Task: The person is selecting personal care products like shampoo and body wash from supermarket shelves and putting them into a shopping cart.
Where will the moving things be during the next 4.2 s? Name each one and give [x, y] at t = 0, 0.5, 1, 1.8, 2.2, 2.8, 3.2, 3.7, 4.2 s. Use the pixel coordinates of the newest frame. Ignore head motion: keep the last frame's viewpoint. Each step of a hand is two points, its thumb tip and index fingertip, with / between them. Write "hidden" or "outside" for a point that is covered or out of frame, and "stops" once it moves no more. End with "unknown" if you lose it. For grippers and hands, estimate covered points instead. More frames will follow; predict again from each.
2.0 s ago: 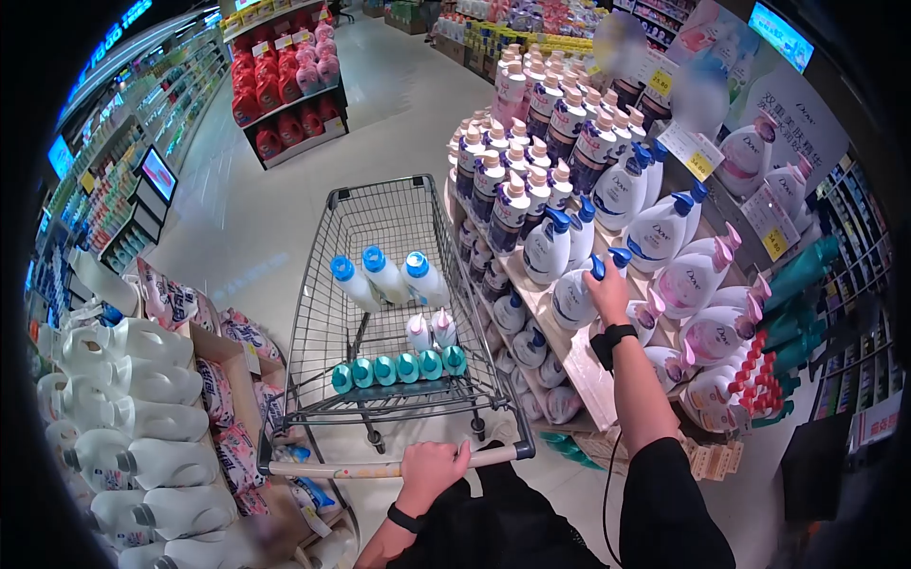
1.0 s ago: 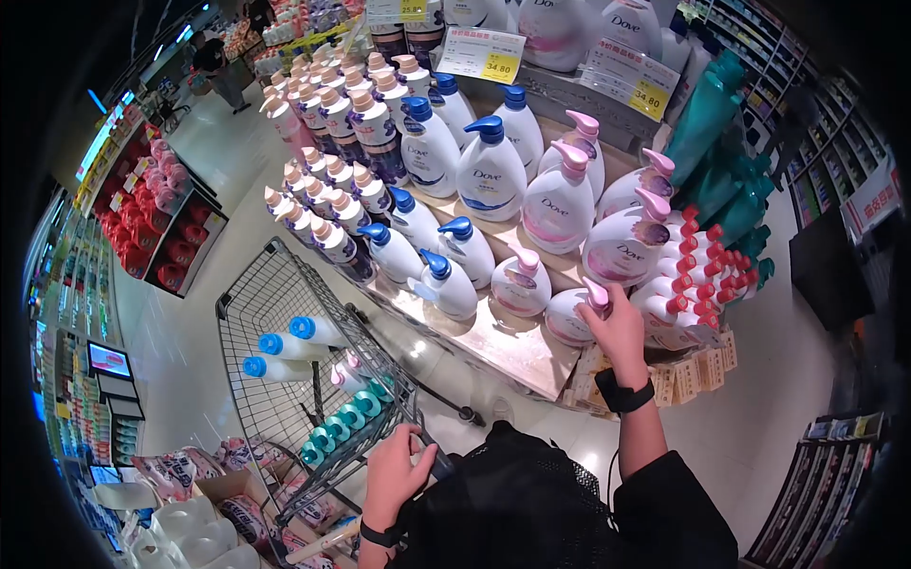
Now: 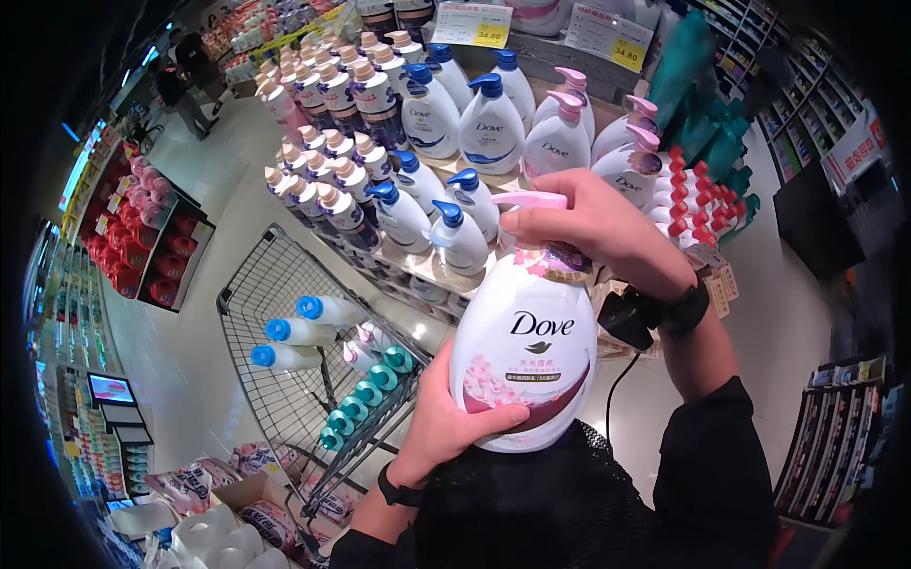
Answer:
metal shopping cart: [319, 363] [319, 363] [319, 363] [319, 363] [319, 363] [319, 363] [362, 419] [359, 436] [335, 429]
pink Dove pump bottle: [524, 341] [437, 424] [345, 464] [365, 477] [390, 489] [365, 486] [333, 407] [365, 405] [355, 411]
left hand: [527, 415]/[503, 340] [382, 464]/[445, 425] [343, 461]/[428, 460] [346, 497]/[418, 449] [409, 522]/[390, 457] [385, 514]/[361, 500] [410, 517]/[411, 533] [420, 523]/[424, 539] [408, 522]/[412, 538]
right hand: [506, 211]/[510, 236] [406, 299]/[363, 319] [283, 359]/[284, 375] [303, 403]/[308, 404] [319, 454]/[352, 433] [326, 465]/[331, 430] [325, 387]/[341, 368] [362, 395]/[375, 389] [350, 399]/[367, 399]

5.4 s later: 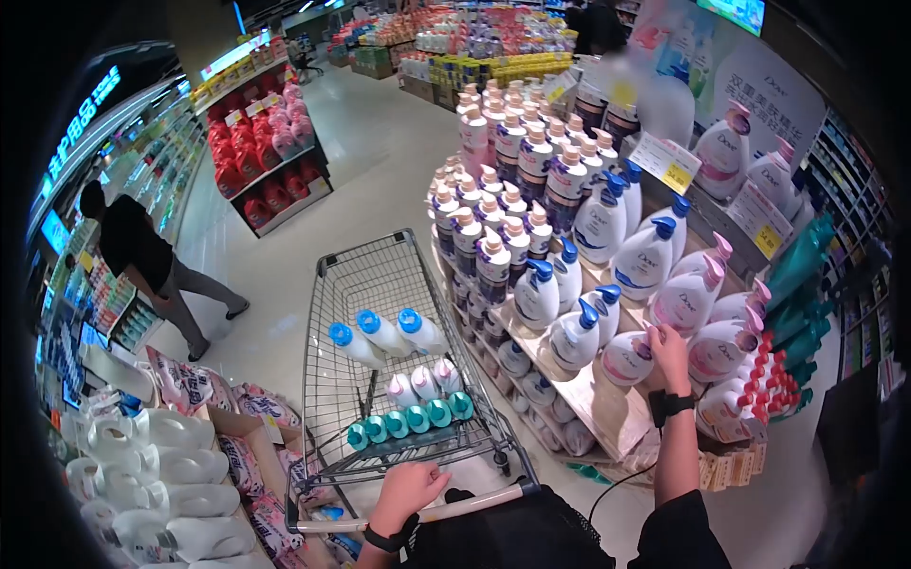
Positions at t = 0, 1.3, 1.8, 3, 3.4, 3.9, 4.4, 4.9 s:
metal shopping cart: [391, 373] [388, 378] [388, 378] [388, 378] [388, 378] [402, 412] [397, 411] [393, 401]
pink Dove pump bottle: [628, 357] [542, 447] [531, 456] [490, 485] [411, 495] [358, 405] [384, 408] [386, 414]
left hand: [450, 477]/[436, 482] [527, 497]/[518, 435] [472, 490]/[507, 451] [457, 504]/[472, 468] [401, 520]/[389, 486] [376, 525]/[372, 541] stops
right hand: [650, 331]/[658, 329] [556, 346]/[550, 343] [573, 344]/[528, 350] [505, 419]/[509, 408] [395, 470]/[406, 446] [356, 395]/[367, 380] [380, 402]/[393, 391] [381, 419]/[391, 408]

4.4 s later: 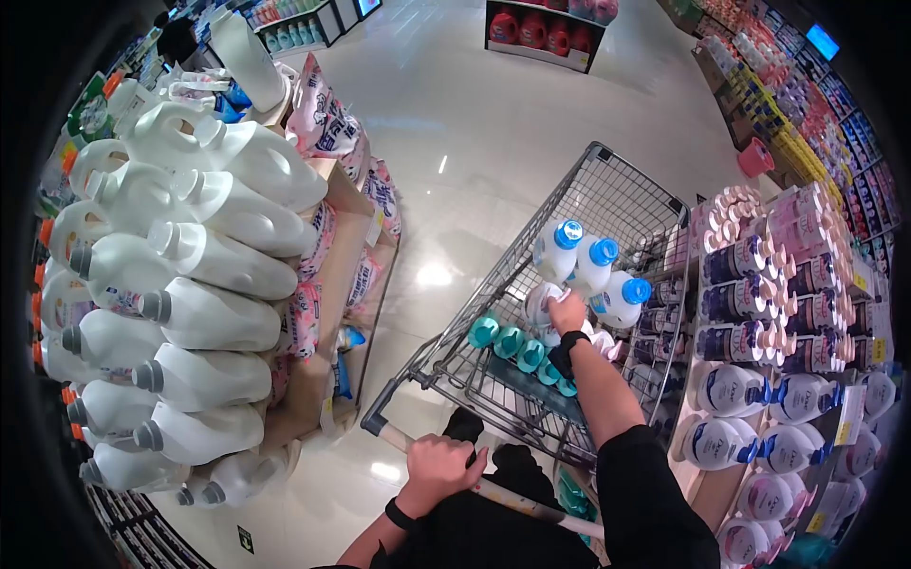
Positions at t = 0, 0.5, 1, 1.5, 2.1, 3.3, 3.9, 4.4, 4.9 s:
metal shopping cart: [548, 316] [555, 304] [569, 291] [574, 270] [574, 276] [575, 288] [591, 271] [596, 261] [589, 264]
pink Dove pump bottle: [544, 304] [534, 307] [559, 289] stops
left hand: [483, 449]/[460, 464] [480, 450]/[461, 462] [483, 428]/[460, 437] [492, 397]/[467, 408] [495, 382]/[469, 392] [505, 438]/[471, 430] [506, 438]/[478, 409] [522, 401]/[495, 381] [520, 385]/[493, 387]
right hand: [550, 298]/[567, 298] [528, 309]/[543, 306] [626, 308]/[627, 318] [689, 482]/[684, 469] [756, 457]/[748, 458] [607, 484]/[609, 499] [626, 443]/[624, 452] [655, 425]/[649, 435] [650, 446]/[646, 453]

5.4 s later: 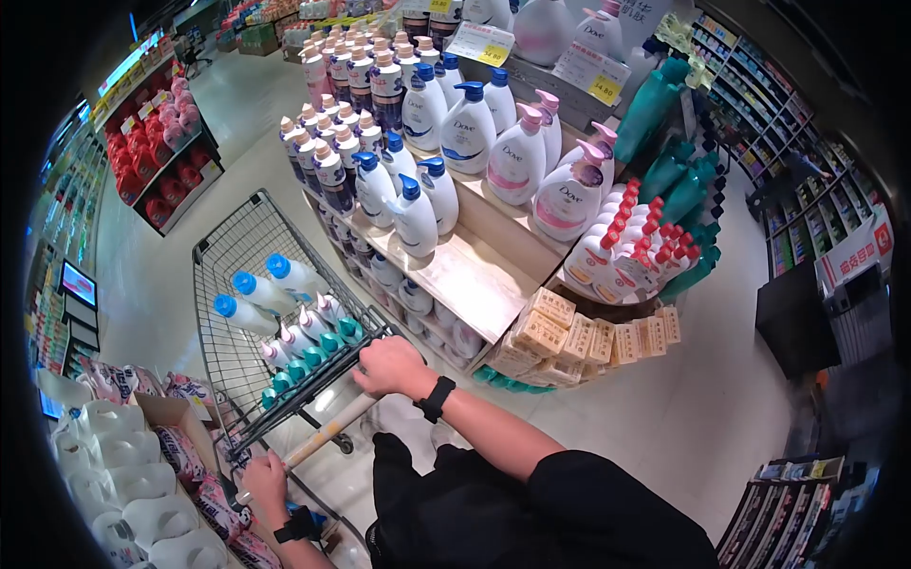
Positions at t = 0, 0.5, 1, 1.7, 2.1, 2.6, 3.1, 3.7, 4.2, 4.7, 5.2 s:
metal shopping cart: [280, 320] [305, 370] [355, 458] [451, 483] [466, 489] [456, 488] [418, 459] [483, 456] [574, 438] [596, 431] [596, 431]
small red-capped lotion bottle: hidden hidden hidden hidden hidden [659, 281] [659, 281] [644, 279] [671, 277] [722, 359] [721, 373]
left hand: [274, 450]/[280, 464] [326, 496]/[334, 505] [385, 540]/[388, 544] outside outside outside outside [582, 501]/[562, 501] [629, 430]/[616, 418] [735, 389]/[716, 367] [734, 394]/[711, 371]
right hand: [365, 374]/[383, 370] [418, 408]/[437, 404] [473, 445]/[483, 441] [542, 474]/[548, 469] [554, 487]/[560, 483] [581, 497]/[585, 493] [640, 395]/[638, 391] [646, 275]/[642, 259] [685, 275]/[682, 262] [741, 311]/[724, 312] [738, 325]/[715, 330]

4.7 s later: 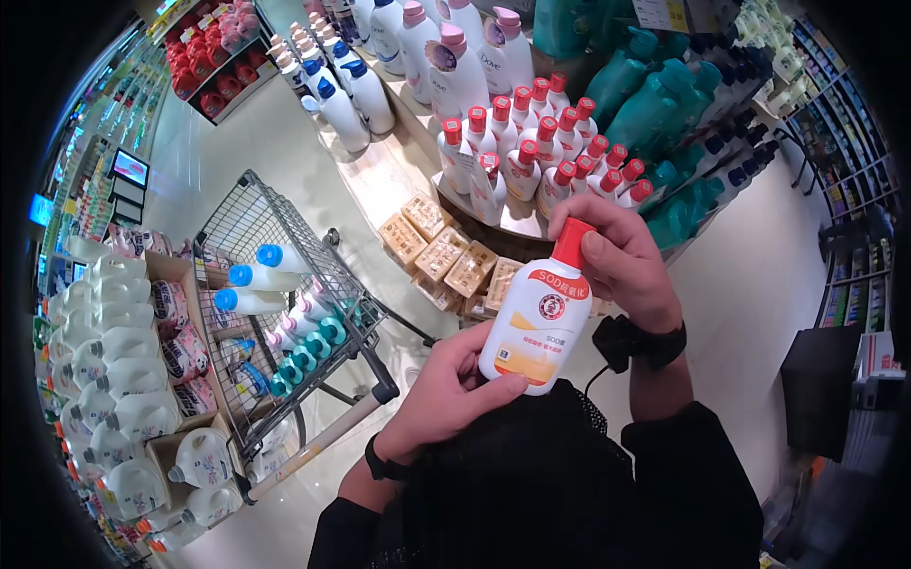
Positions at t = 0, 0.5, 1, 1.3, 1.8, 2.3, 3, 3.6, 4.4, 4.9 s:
metal shopping cart: [285, 316] [285, 316] [285, 316] [285, 316] [285, 316] [285, 316] [280, 291] [277, 296] [258, 299] [239, 318]
small red-capped lotion bottle: [538, 321] [516, 342] [479, 350] [481, 356] [483, 344] [513, 289] [586, 210] [580, 204] stops
small red-capped lotion bottle: [555, 192] [555, 192] [555, 192] [555, 192] [555, 192] [555, 192] [555, 192] [555, 192] [534, 168] [474, 383]
left hand: [527, 386]/[529, 332] [524, 395]/[497, 329] [422, 324]/[509, 326] [423, 325]/[517, 333] [463, 365]/[499, 338] [494, 336]/[460, 291] [409, 349]/[397, 339] [412, 349]/[400, 341] [408, 352]/[396, 338] [427, 425]/[461, 391]
right hand: [575, 235]/[544, 231] [542, 256]/[509, 255] [459, 272]/[508, 285] [457, 271]/[507, 289] [469, 291]/[496, 294] [539, 265]/[548, 249] [599, 208]/[601, 193] [591, 175]/[591, 157] [536, 152]/[554, 147] [498, 289]/[491, 296]

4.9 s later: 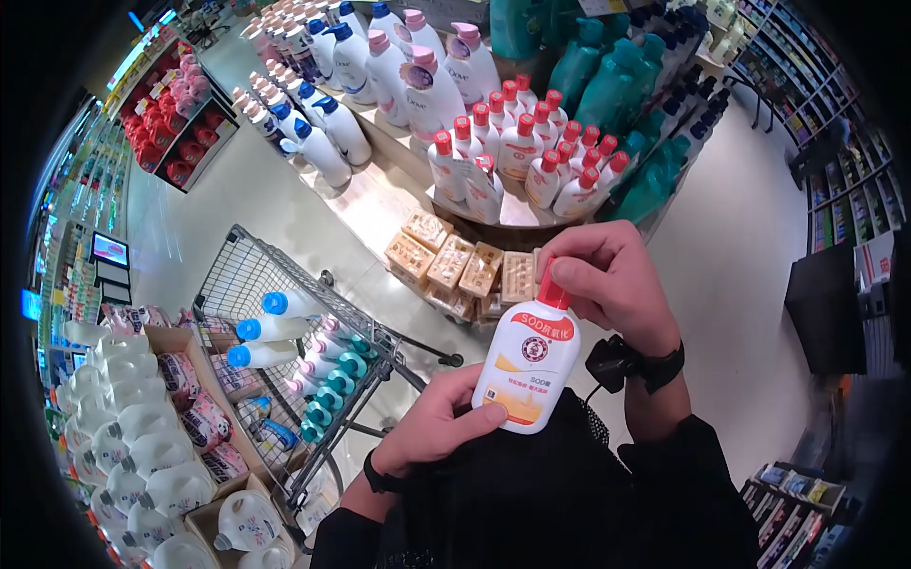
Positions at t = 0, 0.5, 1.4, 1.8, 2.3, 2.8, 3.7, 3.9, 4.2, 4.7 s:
metal shopping cart: [296, 356] [296, 356] [296, 356] [296, 356] [292, 380] [281, 364] [287, 375] [289, 375] [283, 369] [270, 395]
small red-capped lotion bottle: [530, 363] [534, 372] [459, 361] [498, 332] [570, 228] [533, 220] [542, 229] [542, 229] hidden hidden
large red-capped lotion bottle: [518, 151] [518, 151] [518, 151] [518, 151] [518, 151] [518, 151] [481, 166] [470, 146] [489, 123] [439, 418]
left hand: [501, 408]/[519, 373] [507, 441]/[530, 392] [467, 408]/[490, 371] [507, 375]/[470, 322] [433, 408]/[413, 393] [419, 402]/[399, 390] [427, 400]/[409, 390] [426, 403]/[408, 391] [410, 398]/[386, 378] [404, 439]/[469, 395]
right hand: [546, 263]/[537, 274] [549, 247]/[531, 269] [452, 293]/[494, 302] [523, 300]/[532, 285] [581, 216]/[580, 200] [548, 207]/[551, 188] [479, 149]/[481, 138] [484, 121]/[485, 107] [523, 60]/[526, 58] [462, 297]/[446, 303]

